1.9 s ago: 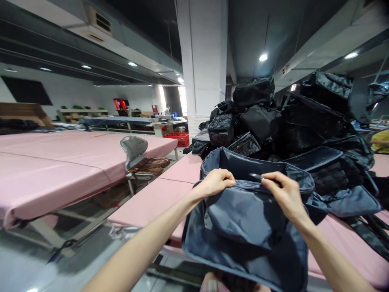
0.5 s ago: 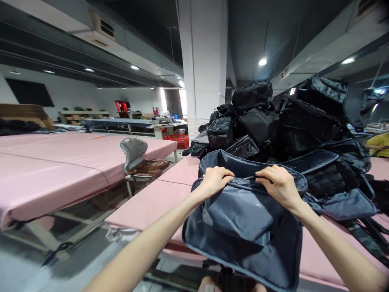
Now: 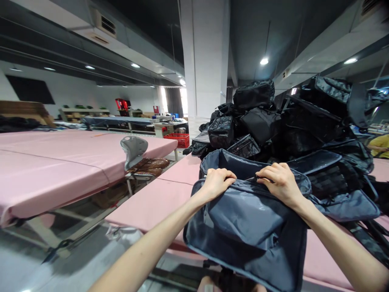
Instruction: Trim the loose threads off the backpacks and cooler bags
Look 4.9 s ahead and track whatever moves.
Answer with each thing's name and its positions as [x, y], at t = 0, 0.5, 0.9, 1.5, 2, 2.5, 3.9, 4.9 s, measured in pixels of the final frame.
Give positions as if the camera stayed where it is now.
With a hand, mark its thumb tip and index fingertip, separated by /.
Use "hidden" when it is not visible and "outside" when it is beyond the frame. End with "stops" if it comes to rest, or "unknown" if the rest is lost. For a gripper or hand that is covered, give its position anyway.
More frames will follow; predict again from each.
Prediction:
black camouflage backpack: [248, 215] [248, 215] [248, 213] [248, 213] [250, 214] [253, 205] [250, 211] [252, 228]
small black thread snips: [255, 177] [253, 178] [256, 179] [254, 179] [323, 207] hidden hidden [278, 264]
left hand: [234, 179]/[237, 180] [234, 179]/[236, 181] [238, 180]/[240, 178] [245, 179]/[244, 182] [190, 189]/[198, 181] [222, 144]/[221, 146] [216, 148]/[223, 154] [250, 197]/[255, 192]
right hand: [258, 178]/[257, 176] [256, 178]/[255, 177] [257, 179]/[257, 177] [256, 179]/[256, 178] [316, 209]/[315, 197] unknown

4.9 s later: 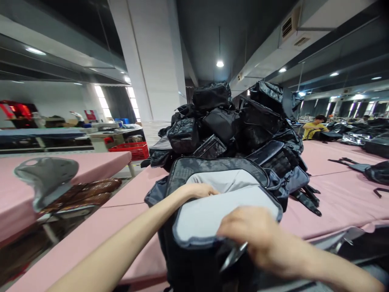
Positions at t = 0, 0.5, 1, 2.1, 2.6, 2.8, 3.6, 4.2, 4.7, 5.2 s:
black camouflage backpack: [219, 227] [219, 221] [221, 218] [224, 222] [224, 222] [225, 224] [230, 230] [224, 215] [206, 202] [212, 203]
small black thread snips: [234, 255] [264, 197] [278, 168] [281, 196] [277, 193] [272, 193] [264, 230] [257, 265] [242, 222] [250, 194]
left hand: [214, 197]/[218, 191] [198, 175]/[202, 172] [194, 180]/[187, 182] [253, 190]/[252, 190] [252, 188]/[252, 190] [255, 193]/[253, 192] [271, 249]/[271, 256] [250, 219]/[249, 224] [245, 198]/[242, 200] [248, 204]/[249, 197]
right hand: [242, 229]/[223, 230] [260, 186]/[253, 187] [270, 170]/[266, 173] [284, 199]/[283, 194] [281, 198]/[279, 194] [278, 197]/[275, 194] [269, 236]/[267, 229] [248, 266]/[246, 250] [247, 220]/[240, 217] [253, 196]/[253, 195]

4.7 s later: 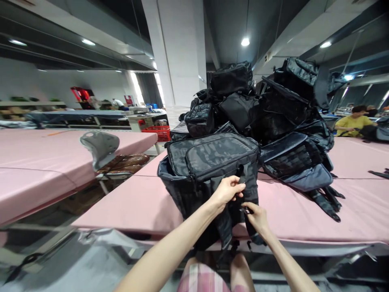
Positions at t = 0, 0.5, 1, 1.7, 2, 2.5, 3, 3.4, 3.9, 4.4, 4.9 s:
black camouflage backpack: [211, 185] [216, 186] [218, 188] [213, 194] [213, 195] [214, 186] [217, 186] [221, 207] [222, 206] stops
small black thread snips: [246, 210] [256, 185] [267, 187] [241, 200] [241, 196] [269, 176] [259, 190] [255, 189] [234, 268] [268, 226] [283, 214]
left hand: [248, 187]/[245, 189] [251, 194]/[253, 186] [234, 193]/[228, 192] [233, 209]/[235, 202] [233, 208]/[229, 202] [209, 208]/[206, 199] [189, 214]/[188, 215] [184, 192]/[180, 204] [200, 210]/[204, 209] [235, 222]/[245, 217] [260, 214]/[260, 217]
right hand: [250, 209]/[244, 205] [258, 187]/[259, 186] [264, 192]/[266, 184] [245, 203]/[242, 198] [247, 200]/[243, 195] [265, 182]/[267, 178] [256, 184]/[256, 191] [252, 188]/[253, 189] [239, 244]/[232, 236] [257, 222]/[251, 219] [268, 214]/[270, 206]

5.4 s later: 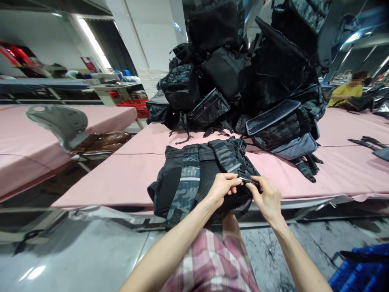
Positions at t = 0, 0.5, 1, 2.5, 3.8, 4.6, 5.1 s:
black camouflage backpack: [204, 176] [204, 177] [203, 180] [208, 176] [207, 178] [205, 185] [206, 183]
small black thread snips: [250, 182] [256, 181] [237, 183] [229, 185] hidden [238, 218] [230, 225]
left hand: [243, 180]/[243, 183] [242, 185]/[242, 185] [219, 188]/[221, 183] [209, 201]/[214, 197] [216, 183]/[213, 188] [217, 234]/[217, 228] [219, 228]/[219, 227]
right hand: [251, 183]/[252, 180] [253, 180]/[251, 178] [231, 190]/[227, 183] [219, 192]/[222, 199] [213, 228]/[211, 219] [221, 216]/[225, 226] [233, 232]/[231, 227]

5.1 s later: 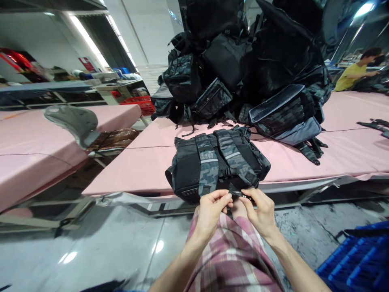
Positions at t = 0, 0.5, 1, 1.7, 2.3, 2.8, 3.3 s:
black camouflage backpack: [217, 164] [217, 165] [219, 165] [217, 167] [219, 174] [224, 193] [228, 195]
small black thread snips: [242, 195] [262, 198] [259, 172] [269, 164] [276, 173] [303, 229] [254, 213]
left hand: [233, 195]/[233, 196] [213, 215]/[213, 215] [201, 191]/[204, 196] [190, 181]/[195, 183] [204, 197]/[205, 196] unknown
right hand: [245, 199]/[243, 196] [258, 198]/[257, 195] [251, 172]/[253, 167] [256, 170]/[255, 171] [263, 177]/[267, 180] [271, 233]/[272, 233] [246, 214]/[242, 208]

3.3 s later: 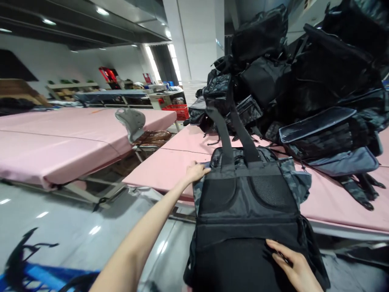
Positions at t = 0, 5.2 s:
black camouflage backpack: [252, 223] [281, 244]
small black thread snips: [283, 257] [356, 239]
left hand: [210, 163]/[207, 164] [263, 201]/[260, 193]
right hand: [273, 254]/[266, 244] [327, 228]/[326, 236]

